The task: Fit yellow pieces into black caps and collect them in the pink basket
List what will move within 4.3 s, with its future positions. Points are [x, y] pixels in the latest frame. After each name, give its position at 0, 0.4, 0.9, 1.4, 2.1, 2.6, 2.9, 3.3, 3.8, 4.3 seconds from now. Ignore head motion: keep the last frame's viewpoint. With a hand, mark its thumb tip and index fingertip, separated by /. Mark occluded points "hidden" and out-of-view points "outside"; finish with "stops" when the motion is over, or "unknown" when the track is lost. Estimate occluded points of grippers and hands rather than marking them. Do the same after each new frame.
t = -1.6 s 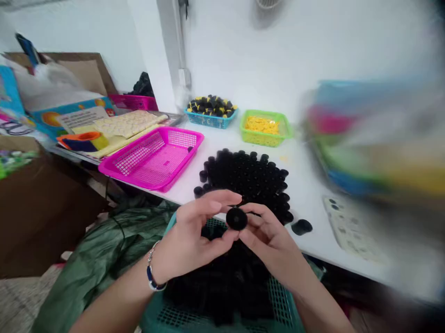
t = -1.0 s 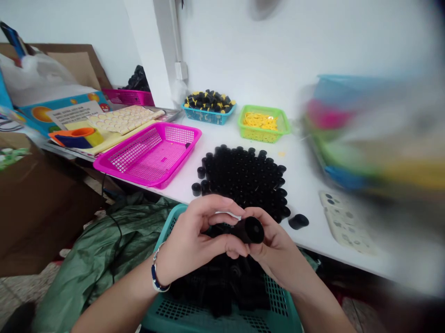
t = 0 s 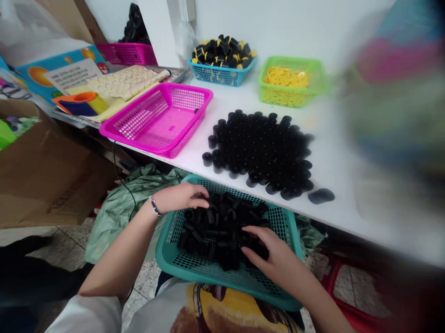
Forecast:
black cap: hidden hidden hidden hidden hidden hidden hidden hidden [214, 184] [198, 153]
left hand: [207, 205]/[209, 199] [206, 203]/[205, 201] [211, 203]/[214, 192] [197, 217]/[199, 212] [199, 221]/[213, 207] [209, 220]/[214, 198] [206, 218]/[216, 186] [213, 223]/[219, 222] [216, 196]/[216, 176] [202, 161]/[199, 144]
right hand: [248, 247]/[243, 230] [244, 249]/[234, 229] [244, 250]/[234, 230] [243, 251]/[234, 230] [243, 250]/[234, 231] [243, 251]/[234, 231] [246, 249]/[237, 229] [243, 250]/[235, 230] stops

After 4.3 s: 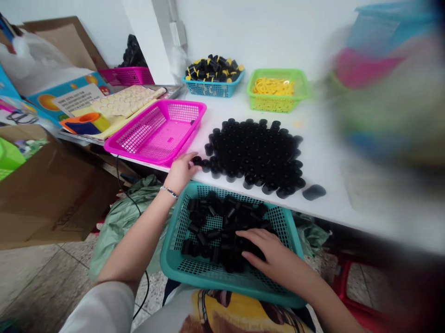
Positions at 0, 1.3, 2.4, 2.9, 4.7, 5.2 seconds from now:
left hand: [200, 168]/[197, 153] [214, 216]/[214, 212] [239, 242]/[235, 228] [257, 227]/[259, 211] [247, 177]/[223, 145] [237, 189]/[229, 167]
right hand: [248, 254]/[237, 234] [264, 241]/[252, 229] [261, 243]/[251, 229] [270, 230]/[270, 211] unknown

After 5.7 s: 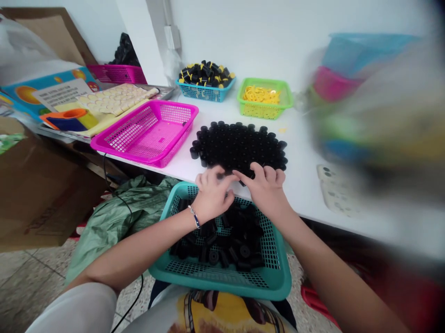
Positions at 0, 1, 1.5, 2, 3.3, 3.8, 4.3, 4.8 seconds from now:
black cap: hidden hidden hidden hidden [229, 230] [200, 166] stops
handful of black caps: hidden hidden hidden hidden [253, 232] [241, 253] [245, 238] [244, 236]
left hand: [229, 190]/[237, 177] [224, 248]/[232, 228] [235, 263]/[234, 244] [225, 234]/[231, 225] [243, 243]/[250, 225] [201, 173]/[195, 152] [230, 242]/[234, 224] [207, 236]/[210, 228]
right hand: [251, 181]/[237, 171] [242, 184]/[245, 179] [242, 236]/[240, 235] [248, 265]/[238, 260] [259, 237]/[249, 227] [246, 262]/[239, 248] [246, 243]/[244, 221] [246, 242]/[245, 222]

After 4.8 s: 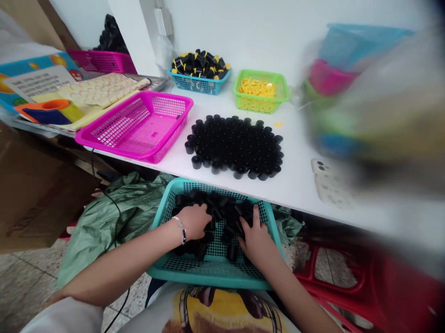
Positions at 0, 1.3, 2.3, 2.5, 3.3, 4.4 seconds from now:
handful of black caps: [241, 231] [248, 235] [243, 235] [245, 228] [258, 236] [267, 262]
black cap: hidden [222, 214] [229, 175] stops
left hand: [204, 232]/[207, 225] [216, 221]/[233, 210] [234, 185]/[236, 167] [232, 225]/[231, 216] [240, 234]/[240, 221] [243, 250]/[252, 238]
right hand: [243, 237]/[241, 218] [253, 242]/[244, 221] [245, 245]/[235, 221] [246, 236]/[243, 217] [254, 248]/[253, 217] [263, 271]/[256, 247]

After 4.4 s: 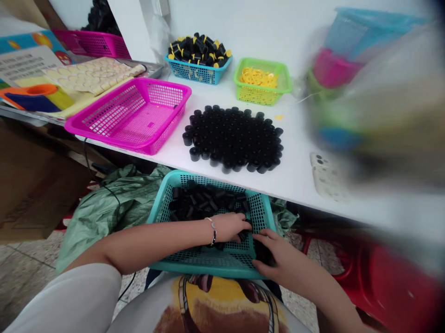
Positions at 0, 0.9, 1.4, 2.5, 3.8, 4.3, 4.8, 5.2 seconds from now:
black cap: hidden hidden hidden hidden [205, 190] [206, 193] [214, 202] [238, 214]
left hand: [239, 240]/[248, 229] [233, 217]/[252, 220] [222, 242]/[224, 232] [226, 212]/[228, 194] [210, 196]/[209, 184] [207, 204]/[213, 183] [218, 217]/[224, 190] [248, 232]/[250, 199]
right hand: [259, 260]/[252, 237] [252, 254]/[256, 247] [245, 224]/[245, 222] [236, 205]/[230, 193] [233, 203]/[230, 200] [211, 202]/[210, 191] [226, 198]/[226, 208] [251, 212]/[246, 213]

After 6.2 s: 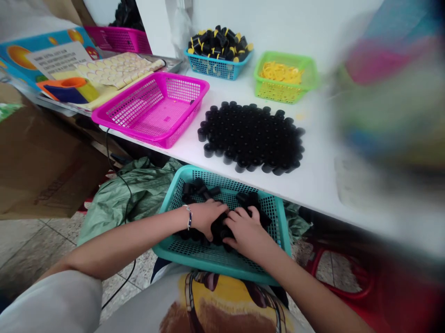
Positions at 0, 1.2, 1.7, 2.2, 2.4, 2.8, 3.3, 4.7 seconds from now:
left hand: [212, 243]/[227, 217] [199, 234]/[206, 215] [208, 203]/[211, 204] [219, 207]/[225, 208] [226, 230]/[234, 226] [204, 216]/[209, 214] [203, 223]/[214, 218] [216, 234]/[220, 224]
right hand: [226, 237]/[227, 228] [247, 217]/[234, 218] [231, 224]/[228, 215] [232, 229]/[228, 217] [254, 232]/[242, 222] [237, 214]/[231, 212] [230, 217]/[226, 210] [250, 215]/[249, 219]

